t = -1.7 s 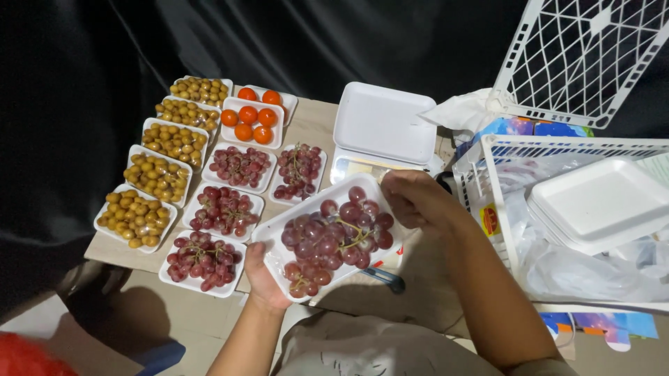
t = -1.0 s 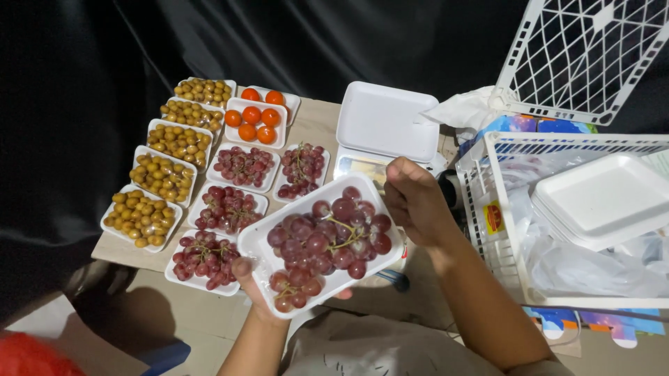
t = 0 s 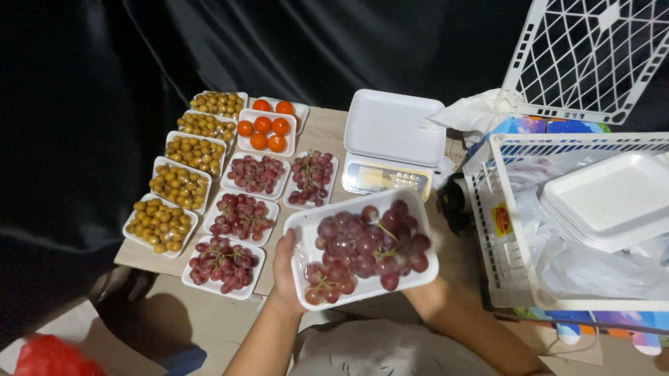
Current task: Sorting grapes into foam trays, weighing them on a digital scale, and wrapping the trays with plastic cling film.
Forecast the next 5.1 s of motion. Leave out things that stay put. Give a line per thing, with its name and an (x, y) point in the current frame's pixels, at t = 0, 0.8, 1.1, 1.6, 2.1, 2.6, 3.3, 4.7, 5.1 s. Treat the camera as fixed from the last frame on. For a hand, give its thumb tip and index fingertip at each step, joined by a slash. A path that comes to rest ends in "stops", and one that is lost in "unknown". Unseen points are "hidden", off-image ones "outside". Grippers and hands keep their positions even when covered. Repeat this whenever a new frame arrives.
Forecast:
foam tray of red grapes: (361, 249) (325, 203) (347, 246) (364, 256) (366, 260) (359, 267) (361, 280) stops
left hand: (290, 232)/(340, 222) (263, 204)/(327, 183) (302, 231)/(360, 211) (322, 247)/(373, 232) (330, 245)/(372, 236) (325, 248)/(369, 242) (329, 266)/(366, 263) (342, 253)/(365, 259) (322, 249)/(341, 223)
right hand: (396, 177)/(365, 182) (377, 223)/(371, 204) (403, 183)/(396, 175) (378, 200)/(365, 197) (362, 205)/(363, 208) (373, 185)/(371, 194) (366, 218)/(370, 223) (358, 237)/(345, 230) (368, 231)/(360, 226)

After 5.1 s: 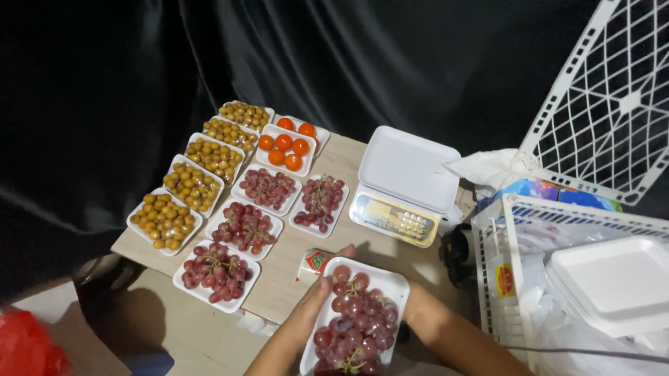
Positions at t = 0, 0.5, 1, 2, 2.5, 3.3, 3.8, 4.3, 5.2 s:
foam tray of red grapes: (355, 319) (328, 320) (287, 303) (288, 288) (288, 280) (317, 274) (321, 259) (331, 283) (326, 285)
cling film roll: (316, 265) (316, 265) (363, 280) (357, 169) (351, 126) (346, 137) stops
utility knife: (390, 326) (390, 326) (390, 326) (390, 326) (390, 326) (390, 326) (400, 301) (435, 319) (435, 319)
black tape dispenser: (457, 256) (457, 256) (457, 256) (457, 256) (457, 256) (457, 256) (457, 256) (458, 253) (428, 270)
left hand: (326, 278)/(347, 254) (282, 281)/(323, 283) (266, 262)/(274, 267) unknown
right hand: (369, 265)/(362, 259) (368, 270)/(369, 251) (365, 302)/(358, 259) (338, 159)/(377, 132) (333, 126)/(372, 108) (359, 206)/(326, 212) (390, 310)/(392, 305) (459, 274)/(483, 284) (439, 292)/(460, 289)

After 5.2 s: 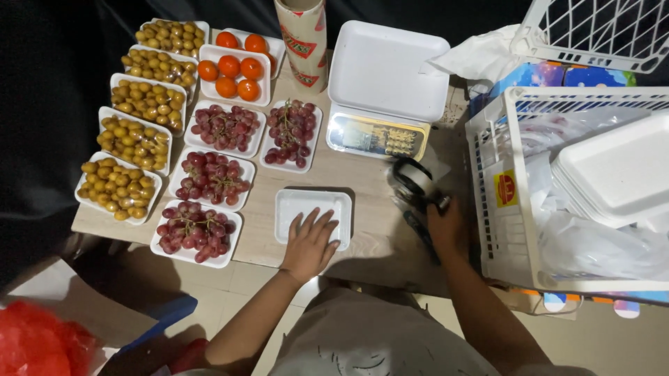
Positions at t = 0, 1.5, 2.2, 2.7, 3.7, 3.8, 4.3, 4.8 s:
foam tray of red grapes: (313, 218) (313, 218) (313, 218) (313, 218) (315, 215) (316, 217) (316, 214) (318, 203)
black tape dispenser: (417, 185) (398, 185) (396, 186) (396, 186) (403, 185) (406, 183) (412, 183) (412, 183)
left hand: (339, 244)/(337, 223) (410, 220)/(398, 210) (410, 226)/(405, 228) (288, 212)/(288, 213) (281, 210)/(277, 216) (282, 210)/(279, 214) (278, 211)/(280, 207) (276, 193)/(276, 187)
right hand: (431, 203)/(452, 196) (446, 270)/(443, 276) (441, 269)/(437, 271) (351, 220)/(348, 191) (371, 209)/(372, 185) (380, 208)/(382, 188) (344, 202)/(343, 196) (334, 199)/(338, 167)

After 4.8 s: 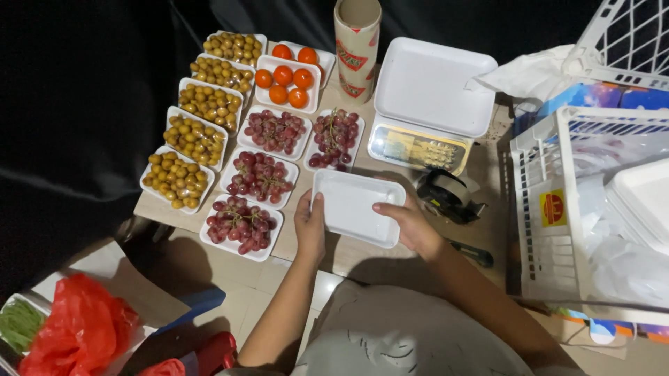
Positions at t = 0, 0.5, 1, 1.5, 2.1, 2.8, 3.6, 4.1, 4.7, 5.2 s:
foam tray of red grapes: (358, 208) (320, 213) (306, 212) (223, 106) (231, 68) stops
cling film roll: (356, 48) (356, 48) (356, 48) (356, 48) (356, 48) (356, 48) (356, 45) outside (361, 219) (365, 227)
left hand: (318, 195)/(318, 190) (283, 192)/(323, 190) (262, 199)/(304, 186) (181, 113)/(213, 96) (197, 71)/(221, 62) (213, 54)/(225, 63) (365, 53)/(366, 22) (287, 6)/outside (320, 234)/(317, 228) (318, 217)/(319, 219)
right hand: (375, 205)/(379, 175) (323, 251)/(315, 232) (321, 261)/(314, 219) (376, 240)/(379, 224) (382, 250)/(377, 227) (379, 247)/(376, 229) (420, 230)/(430, 203) (434, 249)/(428, 227) (419, 211)/(414, 216) (407, 220)/(416, 216)

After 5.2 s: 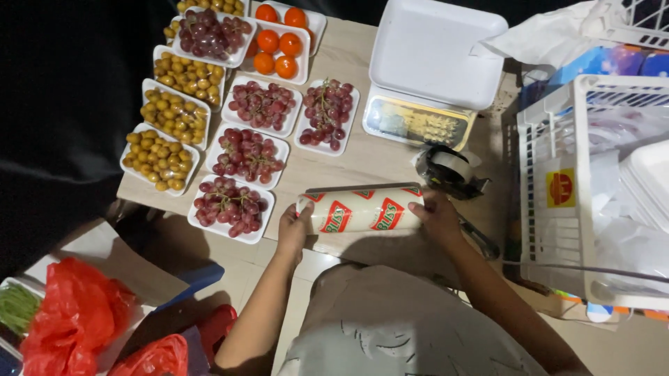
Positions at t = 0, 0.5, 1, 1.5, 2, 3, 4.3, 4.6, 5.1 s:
left hand: (311, 203)/(313, 205) (309, 199)/(312, 202) (310, 195)/(312, 198) (302, 197)/(304, 201) (301, 198)/(303, 201) (310, 202)/(298, 200) (367, 211)/(366, 207) (365, 208)/(363, 204) (362, 212)/(359, 206)
right hand: (405, 203)/(415, 198) (377, 208)/(379, 204) (379, 210)/(378, 198) (378, 210)/(376, 199) (379, 208)/(378, 203) (377, 212)/(378, 199) (382, 184)/(379, 184) (394, 213)/(401, 209) (398, 211)/(406, 213)

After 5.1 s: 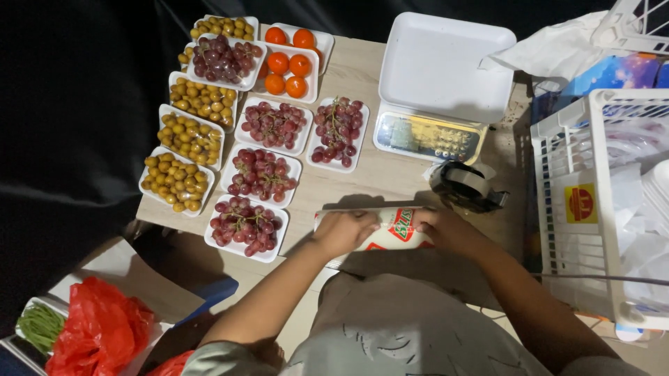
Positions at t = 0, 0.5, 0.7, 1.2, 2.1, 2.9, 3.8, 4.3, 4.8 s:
cling film roll: (376, 229) (378, 232) (370, 236) (364, 242) (372, 245) (368, 243) (386, 244) (388, 251) (400, 256)
foam tray of red grapes: (338, 134) (338, 134) (338, 134) (338, 137) (351, 171) (343, 172) (387, 195) (382, 212) (381, 215)
left hand: (375, 228)/(372, 221) (383, 251)/(385, 247) (380, 258)/(385, 256) (373, 266)/(367, 267) (369, 266)/(372, 266) (371, 268)/(370, 268) (397, 268)/(403, 266) (405, 254)/(414, 252) (410, 251)/(419, 248)
right hand: (412, 226)/(420, 228) (410, 233)/(417, 238) (372, 169)/(370, 163) (359, 165)/(361, 156) (375, 170)/(375, 166) (372, 173)/(365, 162) (396, 175)/(380, 163) (389, 189)/(374, 181) (391, 187)/(367, 188)

